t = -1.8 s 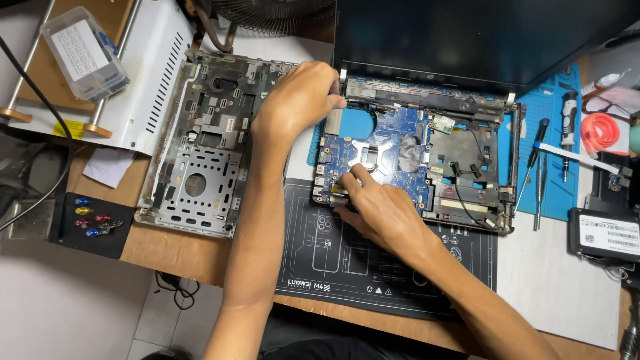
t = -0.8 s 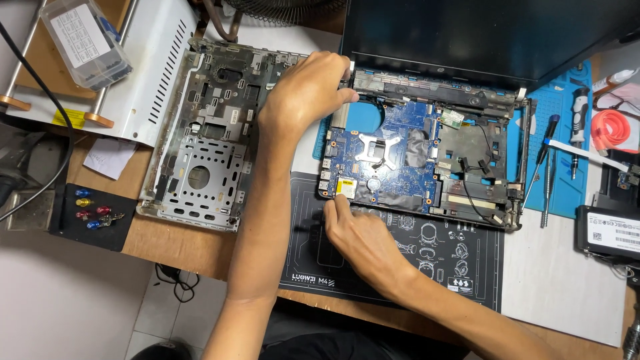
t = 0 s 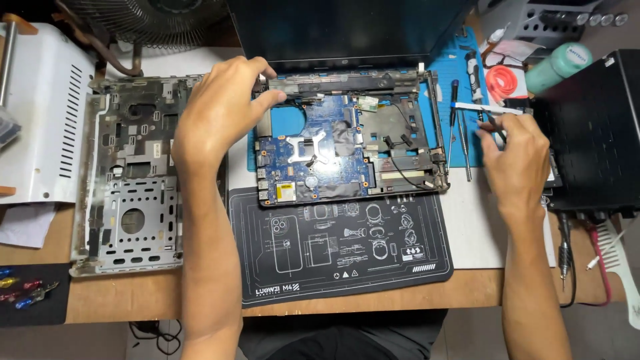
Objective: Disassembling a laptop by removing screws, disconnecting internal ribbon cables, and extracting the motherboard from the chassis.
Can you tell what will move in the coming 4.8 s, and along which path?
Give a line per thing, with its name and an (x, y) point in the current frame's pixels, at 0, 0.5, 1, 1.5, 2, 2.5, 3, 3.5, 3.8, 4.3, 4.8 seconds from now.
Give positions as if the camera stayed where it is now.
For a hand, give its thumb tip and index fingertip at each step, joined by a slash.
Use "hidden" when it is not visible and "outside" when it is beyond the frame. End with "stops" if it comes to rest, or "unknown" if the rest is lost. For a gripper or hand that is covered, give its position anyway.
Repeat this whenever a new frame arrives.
black pry tool: (495, 130) (439, 149) (419, 155) (429, 155) (447, 155) (450, 157) (453, 153) (470, 147) (467, 149) stops
left hand: (282, 96)/(271, 79) (269, 164)/(264, 148) (262, 187)/(262, 181) (257, 192)/(257, 187) (257, 185)/(257, 187) (253, 195)/(260, 192) (256, 189)/(257, 189) stops
right hand: (481, 132)/(489, 126) (441, 156)/(436, 143) (411, 156)/(415, 148) (419, 153)/(424, 140) (435, 150)/(444, 135) (444, 152)/(442, 144) (444, 149)/(443, 142) (450, 142)/(449, 134) (449, 142)/(448, 136) (448, 145)/(445, 143) (449, 145)/(446, 142)

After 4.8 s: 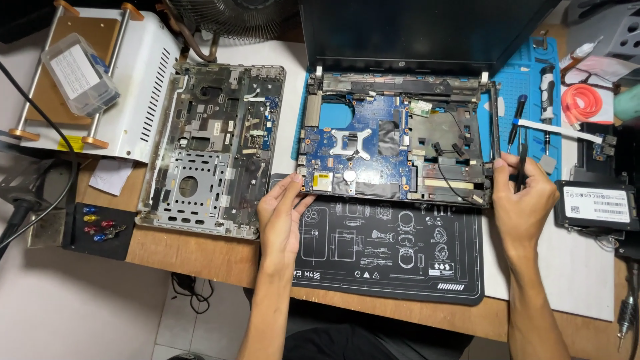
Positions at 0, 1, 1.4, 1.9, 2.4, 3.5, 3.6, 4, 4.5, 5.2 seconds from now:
open black laptop chassis with screen: (398, 97) (383, 117) (369, 118) (361, 112) (363, 110) (401, 145) (401, 149) (397, 140) (406, 112) (379, 112)
blue motherboard: (356, 148) (360, 163) (349, 161) (344, 157) (355, 157) (371, 191) (373, 192) hidden hidden hidden
black pry tool: (521, 168) (570, 154) (330, 223) (290, 214) (251, 205) (284, 80) (287, 86) (290, 99) (234, 116) (220, 155)
left hand: (298, 179)/(301, 173) (300, 204)/(309, 186) (270, 218)/(312, 194) (287, 210)/(300, 210) (252, 202)/(263, 206) (311, 87)/(299, 89) (314, 95)/(302, 96) (317, 110)/(292, 110) (244, 117)/(243, 94) (238, 157)/(225, 150)
right hand: (502, 162)/(500, 158) (548, 145)/(575, 145) (330, 237)/(327, 214) (314, 254)/(330, 216) (406, 192)/(383, 167) (465, 223)/(440, 213) (460, 213)/(446, 208) (484, 166)/(457, 152) (462, 129)/(454, 105) (337, 142)/(354, 106)

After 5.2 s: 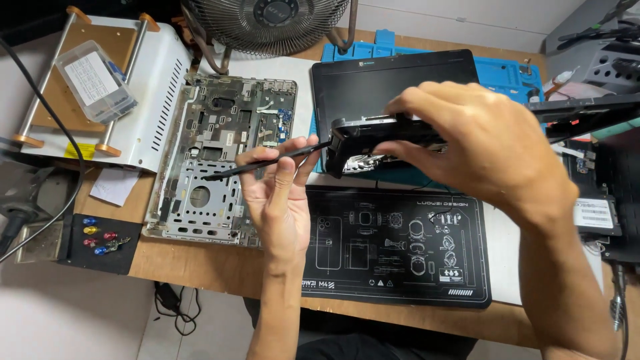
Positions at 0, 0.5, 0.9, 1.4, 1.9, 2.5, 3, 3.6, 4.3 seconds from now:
open black laptop chassis with screen: (410, 125) (397, 128) (393, 130) (393, 131) (395, 131) (393, 132) (392, 134) (395, 134) (399, 131)
black pry tool: (268, 162) (269, 167) (270, 171) (268, 172) (268, 175) (270, 176) (270, 174) (260, 173) (293, 170)
left hand: (287, 164)/(273, 157) (297, 164)/(290, 160) (302, 161)/(292, 159) (302, 161)/(294, 158) (303, 163)/(296, 158) (304, 163)/(298, 158) (305, 161)/(300, 156) (294, 163)/(290, 159) (330, 146)/(324, 143)
right hand: (381, 152)/(398, 119) (357, 155)/(383, 134) (357, 153)/(386, 133) (355, 152)/(390, 132) (360, 152)/(389, 134) (357, 151)/(389, 133) (357, 153)/(386, 134) (358, 153)/(388, 138) (357, 153)/(366, 123)

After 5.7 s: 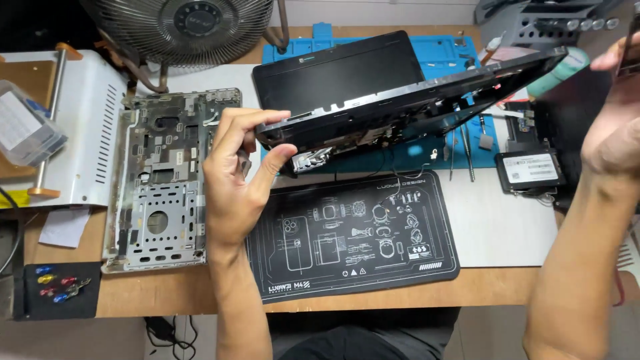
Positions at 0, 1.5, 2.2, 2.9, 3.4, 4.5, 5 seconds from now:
open black laptop chassis with screen: (385, 112) (378, 160) (369, 145) (352, 109) (348, 110) stops
blue motherboard: hidden (362, 221) (337, 205) (319, 162) (323, 162) stops
black pry tool: hidden (322, 331) (297, 295) (274, 214) (284, 229) (386, 131) (385, 134)
small black plastic slot insert: (630, 52) hidden hidden hidden hidden (474, 136) (474, 136)
left hand: (293, 143)/(286, 117) (314, 290)/(334, 276) (273, 273)/(301, 254) (259, 226)/(288, 205) (288, 213)/(288, 197) (324, 139)/(311, 119) (318, 138)/(314, 122)
right hand: outside/(631, 40) (443, 60)/(431, 62) (486, 43)/(471, 33) (474, 8)/outside (472, 20)/(456, 11) (395, 142)/(394, 142) (392, 142)/(393, 142)

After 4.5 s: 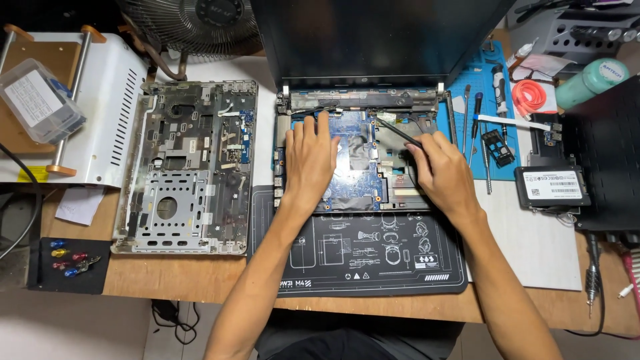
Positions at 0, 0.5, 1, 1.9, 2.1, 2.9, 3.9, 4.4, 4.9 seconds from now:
blue motherboard: (340, 163) (337, 161) (337, 158) (331, 167) (329, 170) (329, 173) (322, 174) (330, 177) (320, 181)
black pry tool: (402, 135) (401, 138) (400, 133) (399, 131) (399, 131) (397, 136) (398, 137) (392, 140) (372, 153)
left hand: (337, 139)/(326, 117) (331, 137)/(328, 120) (332, 135)/(330, 115) (327, 140)/(330, 125) (322, 145)/(325, 128) (319, 136)/(321, 128) (294, 128)/(287, 119) (349, 164)/(334, 135) (334, 167)/(318, 137)
right hand: (411, 148)/(410, 147) (407, 147)/(409, 147) (414, 141)/(413, 143) (415, 141)/(414, 145) (416, 140)/(413, 145) (410, 143)/(409, 146) (410, 144)/(409, 146) (405, 149)/(404, 148) (392, 164)/(393, 161)

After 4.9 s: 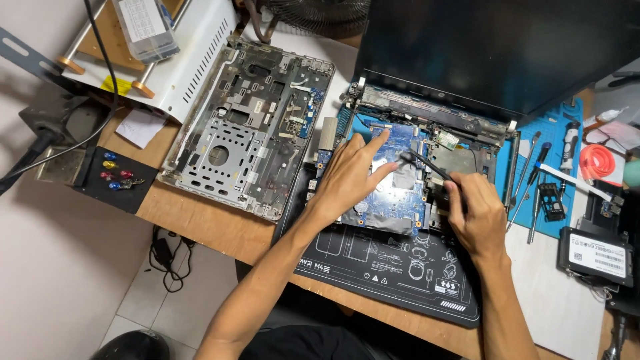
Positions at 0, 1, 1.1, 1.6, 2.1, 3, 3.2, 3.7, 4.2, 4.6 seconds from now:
blue motherboard: (375, 177) (271, 115) (269, 112) (257, 110) (255, 110) (261, 117) stops
black pry tool: (430, 167) (426, 173) (426, 174) (426, 175) (425, 176) (428, 168) (473, 115) (564, 14) (557, 47) hidden
left hand: (393, 168)/(386, 136) (281, 109)/(234, 90) (277, 104)/(230, 90) (264, 96)/(213, 87) (264, 98)/(216, 88) (419, 218)/(419, 180) (420, 226)/(419, 183) (415, 230)/(417, 180) (416, 230)/(415, 180) (420, 213)/(412, 165)
right hand: (447, 183)/(448, 181) (438, 187)/(439, 188) (439, 188)/(440, 189) (438, 186)/(438, 190) (438, 187)/(438, 190) (442, 182)/(444, 183) (490, 134)/(485, 142) (525, 19)/(557, 32) (522, 57)/(549, 62) (525, 28)/(559, 55)

